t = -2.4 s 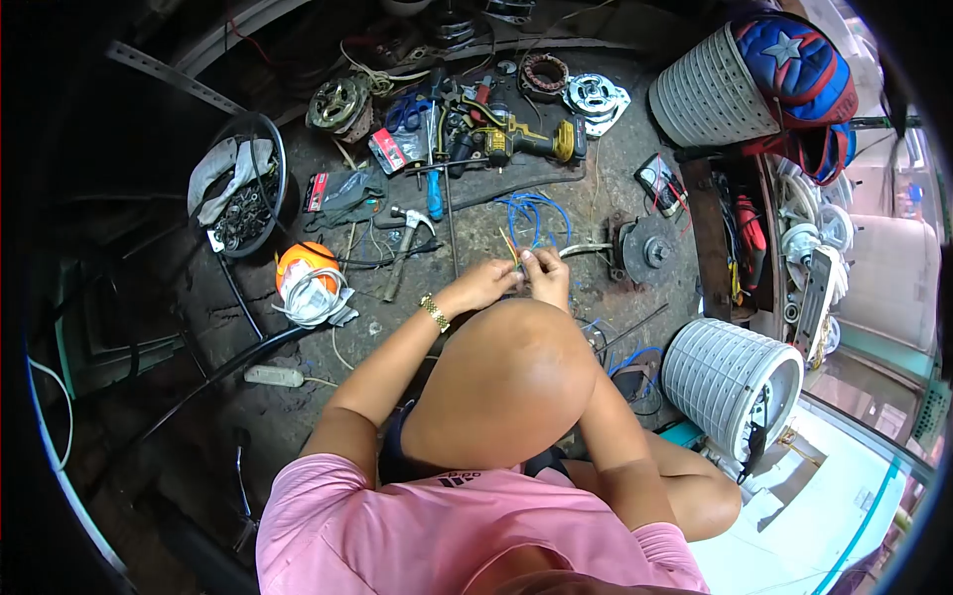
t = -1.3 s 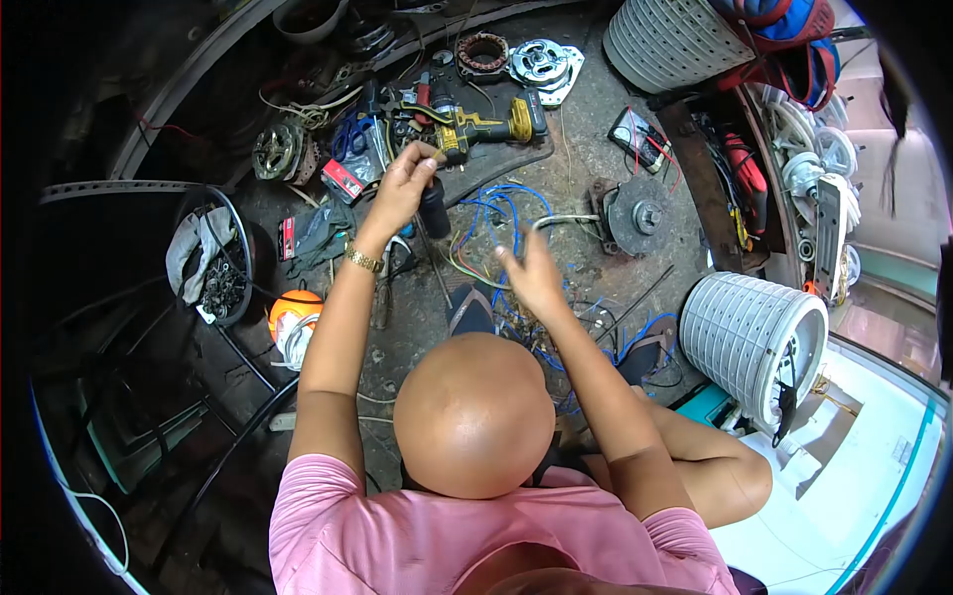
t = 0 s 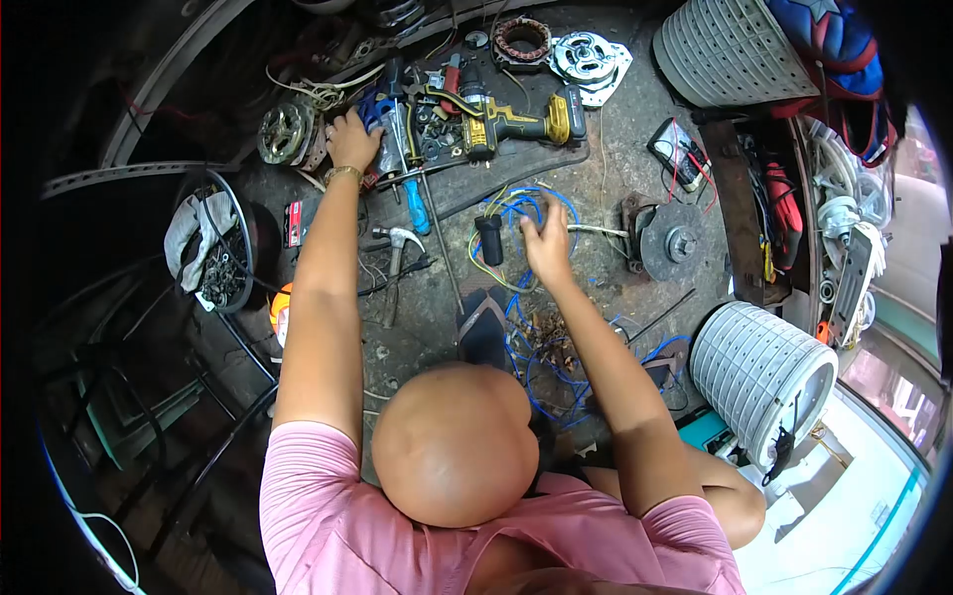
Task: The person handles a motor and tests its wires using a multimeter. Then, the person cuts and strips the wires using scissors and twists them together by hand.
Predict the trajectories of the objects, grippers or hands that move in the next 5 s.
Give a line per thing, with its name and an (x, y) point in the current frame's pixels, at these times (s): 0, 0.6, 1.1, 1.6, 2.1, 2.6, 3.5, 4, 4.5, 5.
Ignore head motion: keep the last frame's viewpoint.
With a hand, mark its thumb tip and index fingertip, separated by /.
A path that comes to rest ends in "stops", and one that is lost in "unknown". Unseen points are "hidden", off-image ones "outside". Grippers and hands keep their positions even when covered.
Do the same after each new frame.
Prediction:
blue-handled scissors: (378, 116) (445, 231) (584, 260) (576, 253) (554, 251) (554, 251) (550, 254) (562, 257) (552, 261) (586, 267)
black cylindrical capacitor with leads: (490, 239) (490, 239) (495, 248) (500, 255) (503, 253) (506, 253) (510, 250) (504, 250) (504, 249) (491, 220)
left hand: (382, 132)/(349, 112) (432, 260)/(423, 247) (522, 234)/(516, 228) (509, 219)/(508, 208) (507, 205)/(502, 201) (513, 215)/(513, 211) (529, 235)/(518, 231) (515, 226)/(521, 223) (518, 226)/(522, 221) (480, 190)/(491, 182)
right hand: (525, 214)/(547, 190) (475, 240)/(474, 227) (554, 263)/(558, 252) (578, 270)/(565, 253) (546, 279)/(563, 258) (548, 282)/(566, 258) (550, 283)/(565, 262) (555, 293)/(573, 269) (543, 287)/(560, 269) (576, 309)/(600, 273)

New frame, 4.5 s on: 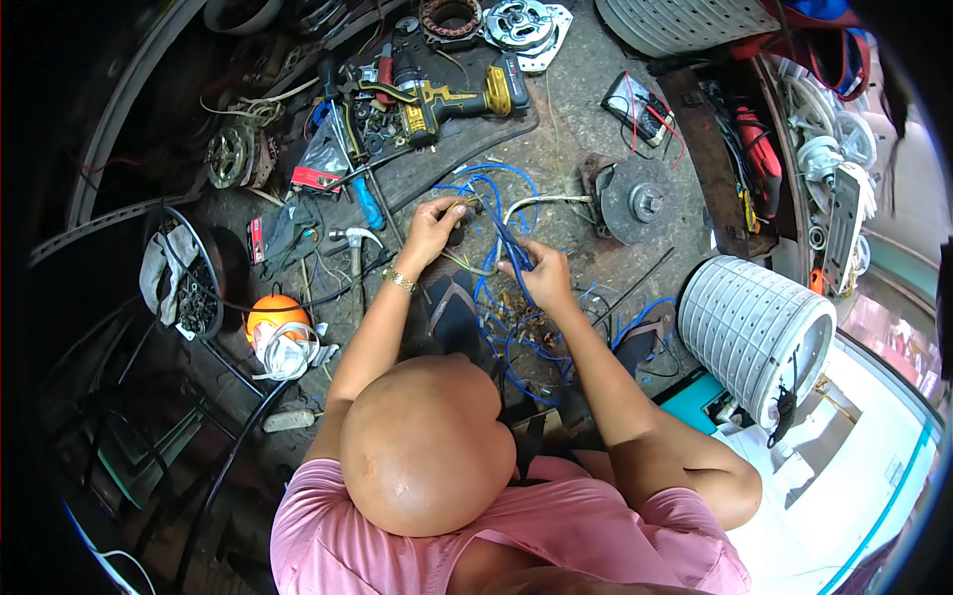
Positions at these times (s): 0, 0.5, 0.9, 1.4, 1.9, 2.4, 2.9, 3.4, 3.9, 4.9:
blue-handled scissors: (506, 238) (528, 240) (650, 375) (696, 542) (688, 563) (627, 469) (591, 479) (591, 463) (591, 467) (587, 498)
black cylindrical capacitor with leads: (454, 234) (422, 205) (380, 429) (625, 583) outside (568, 519) (542, 505) (555, 503) (555, 510) (554, 521)
left hand: (465, 208)/(470, 202) (409, 179)/(421, 168) (136, 388)/(165, 229) (719, 591)/(726, 564) outside (602, 499)/(603, 488) (564, 485)/(563, 481) (575, 494)/(568, 492) (568, 495)/(571, 488) (578, 512)/(574, 503)
right hand: (500, 267)/(517, 246) (527, 287)/(548, 245) (605, 433)/(649, 376) (653, 557)/(705, 528) (640, 572)/(695, 546) (594, 497)/(633, 462) (576, 497)/(607, 476) (589, 476)/(615, 468) (597, 482)/(621, 474) (577, 534)/(566, 502)

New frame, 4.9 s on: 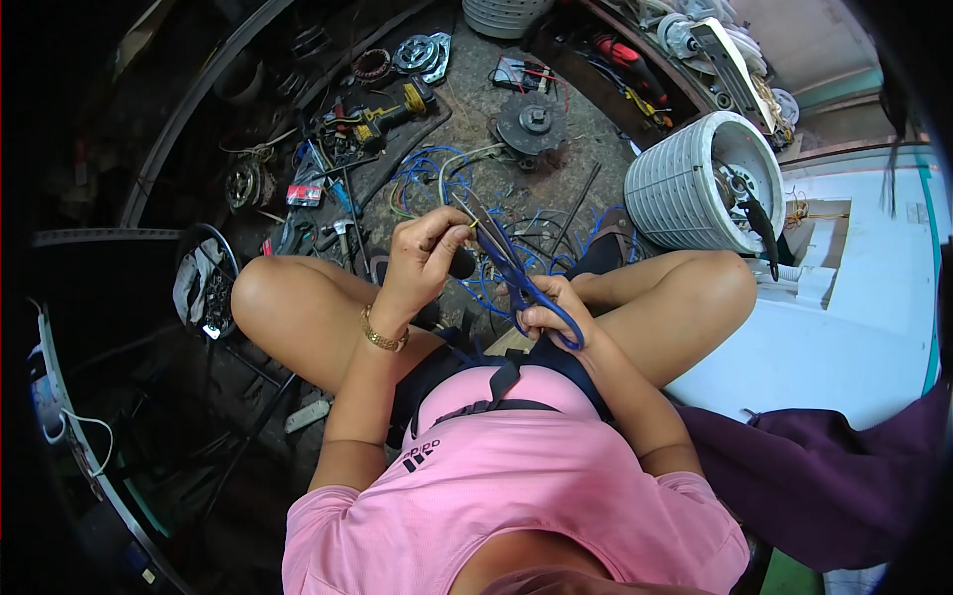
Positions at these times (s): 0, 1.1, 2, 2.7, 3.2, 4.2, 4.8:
blue-handled scissors: (511, 269) (502, 228) (494, 246) (494, 239) (493, 250) (544, 208) (538, 220)
black cylindrical capacitor with leads: (462, 263) (436, 234) (445, 239) (458, 239) (451, 235) (415, 282) (416, 272)
left hand: (466, 227)/(467, 231) (440, 203)/(433, 190) (449, 224)/(421, 206) (456, 221)/(460, 221) (476, 237)/(458, 227) (406, 231)/(398, 219) (385, 227)/(396, 227)
right hand: (520, 319)/(501, 293) (512, 249)/(526, 207) (513, 271)/(521, 236) (531, 265)/(529, 235) (498, 283)/(511, 247) (554, 223)/(559, 209) (438, 188)/(437, 190)

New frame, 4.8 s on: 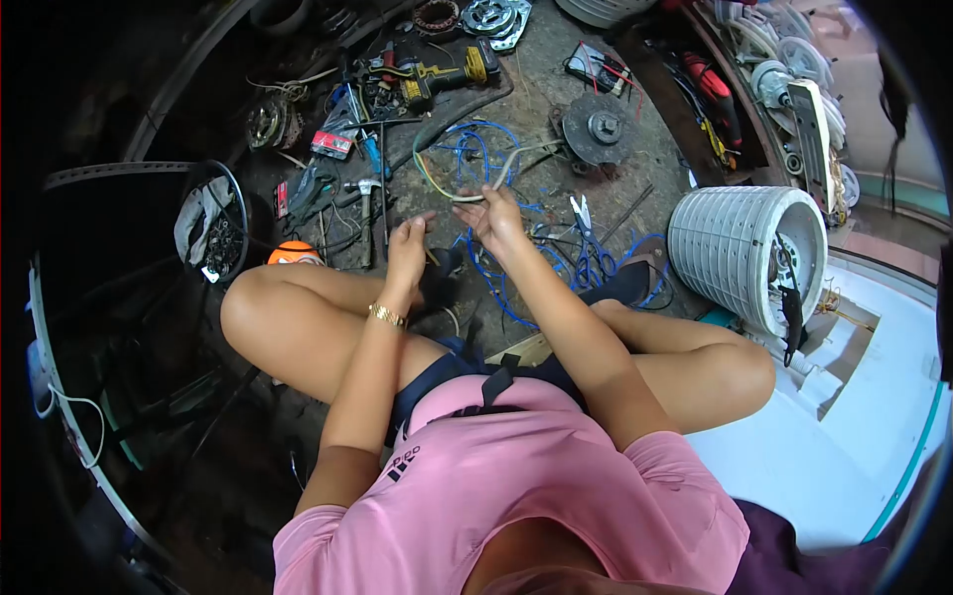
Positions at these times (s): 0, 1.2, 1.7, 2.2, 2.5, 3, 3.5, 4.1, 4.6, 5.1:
black cylindrical capacitor with leads: (442, 271) (485, 292) (519, 272) (503, 286) (498, 290) (489, 305) (515, 279) (518, 267) (524, 270) hidden
gray-sleeved motor wire bundle: (496, 183) (477, 228) (520, 289) (525, 295) (512, 288) (494, 288) (467, 233) (514, 209) (515, 203) (520, 198)
left hand: (419, 216)/(431, 215) (414, 171)/(423, 155) (499, 258)/(509, 225) (507, 235)/(519, 236) (509, 246)/(517, 242) (484, 229)/(493, 226) (410, 175)/(425, 165) (522, 240)/(524, 236) (534, 245)/(535, 242) (539, 253)/(536, 248)
right hand: (486, 183)/(484, 184) (500, 292)/(488, 271) (514, 290)/(507, 254) (518, 293)/(534, 263) (523, 295)/(524, 285) (544, 301)/(545, 294) (529, 265)/(537, 259) (541, 254)/(543, 245) (543, 248)/(546, 241) (546, 249)/(542, 254)

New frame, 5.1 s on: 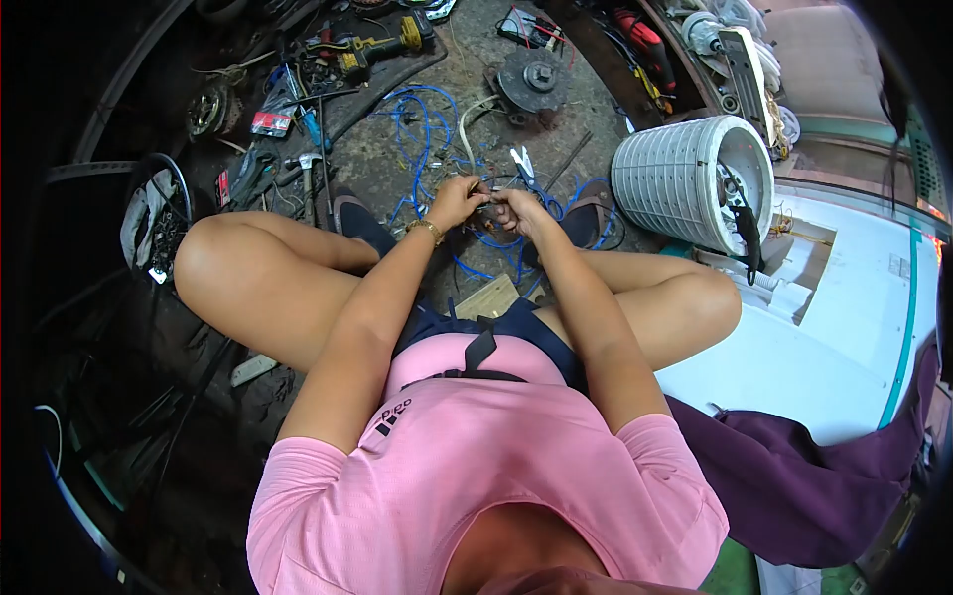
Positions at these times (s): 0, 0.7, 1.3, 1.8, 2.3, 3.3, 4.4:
left hand: (485, 197)/(481, 192) (478, 192)/(476, 186) (479, 194)/(476, 187) (476, 192)/(472, 185) (476, 191)/(473, 185) (445, 158)/(449, 169) (414, 163)/(424, 165)
right hand: (491, 195)/(489, 200) (486, 189)/(487, 193) (486, 191)/(489, 192) (486, 190)/(492, 186) (483, 188)/(481, 197) (438, 213)/(435, 215) (442, 200)/(438, 207)

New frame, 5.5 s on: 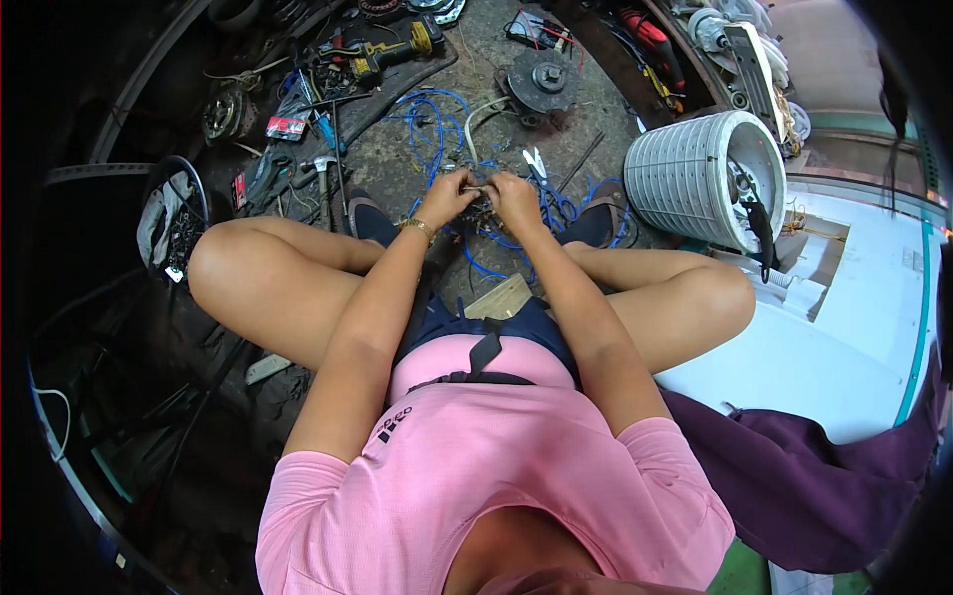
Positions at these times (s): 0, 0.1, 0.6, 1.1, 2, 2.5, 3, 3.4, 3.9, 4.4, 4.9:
left hand: (476, 191)/(472, 186) (476, 193)/(469, 187) (477, 197)/(471, 189) (483, 197)/(481, 189) (484, 196)/(482, 189) (486, 194)/(483, 188) (491, 190)/(487, 182) (488, 182)/(487, 177) (485, 191)/(485, 181) (492, 194)/(486, 173) (495, 190)/(488, 168)
right hand: (486, 188)/(491, 185) (484, 190)/(488, 185) (488, 198)/(486, 199) (491, 195)/(486, 201) (500, 196)/(503, 194) (496, 196)/(506, 193) (496, 195)/(505, 198) (495, 199)/(501, 192) (495, 193)/(499, 199) (498, 188)/(500, 182) (513, 174)/(511, 169)

